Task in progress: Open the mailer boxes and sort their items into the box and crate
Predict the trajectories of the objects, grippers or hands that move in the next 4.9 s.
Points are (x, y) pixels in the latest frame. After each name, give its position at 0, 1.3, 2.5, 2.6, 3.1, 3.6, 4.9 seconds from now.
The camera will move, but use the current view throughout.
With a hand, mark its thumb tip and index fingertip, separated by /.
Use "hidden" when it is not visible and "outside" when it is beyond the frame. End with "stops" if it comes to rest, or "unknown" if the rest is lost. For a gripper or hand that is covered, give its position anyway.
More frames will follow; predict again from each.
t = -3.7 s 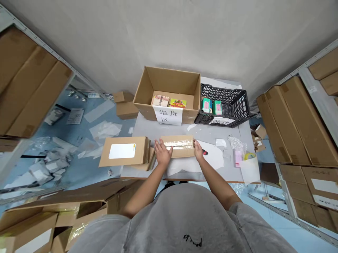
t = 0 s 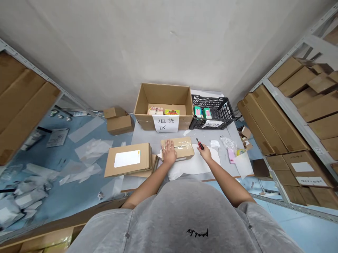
red and black utility knife: (200, 145) (192, 153) stops
left hand: (174, 150)/(173, 141) (187, 146)/(185, 138) (189, 145)/(185, 138) (190, 145)/(185, 138) (189, 145)/(185, 138) (191, 145)/(187, 138) (191, 145)/(187, 139)
right hand: (198, 147)/(198, 145) (192, 148)/(191, 150) stops

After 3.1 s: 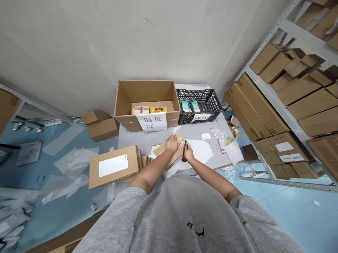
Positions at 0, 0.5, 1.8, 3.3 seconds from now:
red and black utility knife: (185, 151) (184, 148) (184, 149) (192, 145)
left hand: (180, 141)/(175, 135) (182, 142)/(177, 135) (182, 141)/(178, 136) (186, 146)/(181, 146)
right hand: (185, 145)/(182, 148) (184, 143)/(182, 145) (183, 144)/(181, 146) (190, 141)/(189, 142)

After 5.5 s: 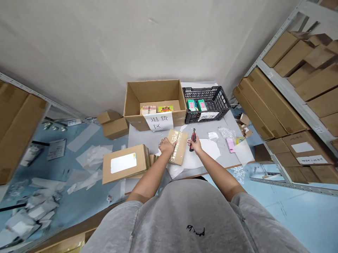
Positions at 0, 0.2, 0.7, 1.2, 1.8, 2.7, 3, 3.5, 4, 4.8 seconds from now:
red and black utility knife: (193, 140) (192, 144) (196, 146) (196, 139) (197, 139) (193, 146) (193, 146) (192, 145) (198, 140) (194, 135)
left hand: (176, 141)/(165, 139) (173, 141)/(160, 138) (175, 140)/(172, 132) (175, 146)/(166, 144) (184, 140)/(178, 133) (187, 141)/(187, 134) (186, 140)/(187, 134) (185, 138)/(186, 134) (189, 142)/(187, 133) (194, 149)/(187, 141)
right hand: (189, 139)/(191, 137) (190, 147)/(192, 145) (191, 145)/(195, 144) (190, 143)/(195, 141) (190, 143)/(196, 140) (191, 142)/(190, 143) (191, 142)/(190, 143) (190, 140)/(190, 142) (193, 139)/(196, 140) (187, 138)/(193, 137)

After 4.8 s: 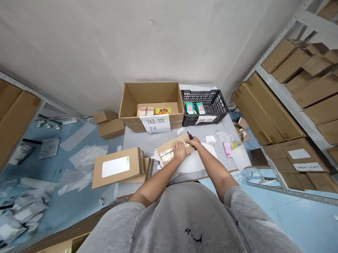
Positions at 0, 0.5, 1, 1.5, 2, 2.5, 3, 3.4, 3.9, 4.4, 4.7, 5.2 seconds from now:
red and black utility knife: (191, 138) (191, 138) (197, 150) (197, 151) (200, 150) (195, 148) (201, 154) stops
left hand: (190, 153)/(184, 145) (190, 148)/(185, 143) (189, 146)/(187, 144) (189, 146)/(188, 145) (188, 146)/(186, 143) (176, 149)/(175, 144) (169, 148)/(170, 149) (166, 156)/(168, 148) (172, 153)/(163, 144) (159, 150)/(158, 145) (158, 153)/(156, 146) (155, 151)/(149, 146)
right hand: (184, 141)/(190, 140) (184, 141)/(190, 140) (195, 146)/(194, 142) (193, 149)/(192, 144) (198, 147)/(197, 144) (196, 155)/(196, 146) (187, 144)/(184, 145) (189, 157)/(185, 151) (184, 154)/(185, 143) (185, 151)/(185, 142) (193, 145)/(193, 135) (187, 155)/(187, 144)

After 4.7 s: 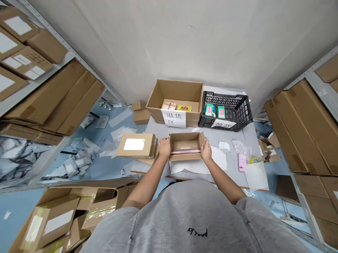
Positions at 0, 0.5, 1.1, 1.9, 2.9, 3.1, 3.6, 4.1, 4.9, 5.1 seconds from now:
pink children's book: (185, 151) (185, 151) (185, 151) (185, 151) (187, 150) (187, 149) (187, 142) (184, 140) (171, 127) (158, 118)
white translucent wrapping sheet: hidden hidden hidden hidden hidden hidden (187, 142) (185, 140) (195, 135) (193, 136)
left hand: (169, 145)/(169, 138) (167, 142)/(163, 137) (172, 146)/(172, 142) (174, 139)/(175, 134) (180, 153)/(181, 146) (180, 150)/(180, 150) (178, 144)/(179, 145) (172, 137)/(172, 134) (155, 120)/(158, 124) (141, 115)/(146, 120)
right hand: (202, 147)/(205, 137) (194, 154)/(197, 144) (196, 147)/(199, 138) (200, 145)/(198, 133) (194, 159)/(194, 138) (193, 159)/(194, 138) (195, 144)/(194, 140) (196, 142)/(196, 141) (205, 138)/(207, 142) (204, 139)/(205, 140)

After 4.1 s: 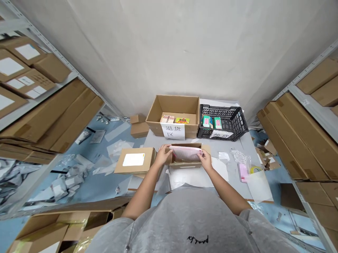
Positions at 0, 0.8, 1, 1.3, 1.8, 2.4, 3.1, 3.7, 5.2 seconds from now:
pink children's book: (185, 153) (174, 141) (162, 133) (170, 146) (187, 142) (186, 143) (180, 143) (180, 144) (186, 146)
white translucent wrapping sheet: (186, 153) (194, 146) (192, 147) (184, 150) stops
left hand: (172, 150)/(172, 146) (156, 134)/(159, 138) (143, 131)/(148, 134) (150, 127)/(155, 134) (178, 136)/(181, 137) (179, 142)/(178, 141) (174, 139)/(175, 138) (175, 141)/(174, 139) (178, 140)/(178, 142)
right hand: (197, 154)/(197, 153) (205, 149)/(208, 153) (204, 150)/(206, 151) (200, 144)/(201, 139) (195, 142)/(197, 135) (196, 142)/(196, 136) (185, 149)/(186, 141) (189, 147)/(189, 146) (196, 143)/(194, 142)

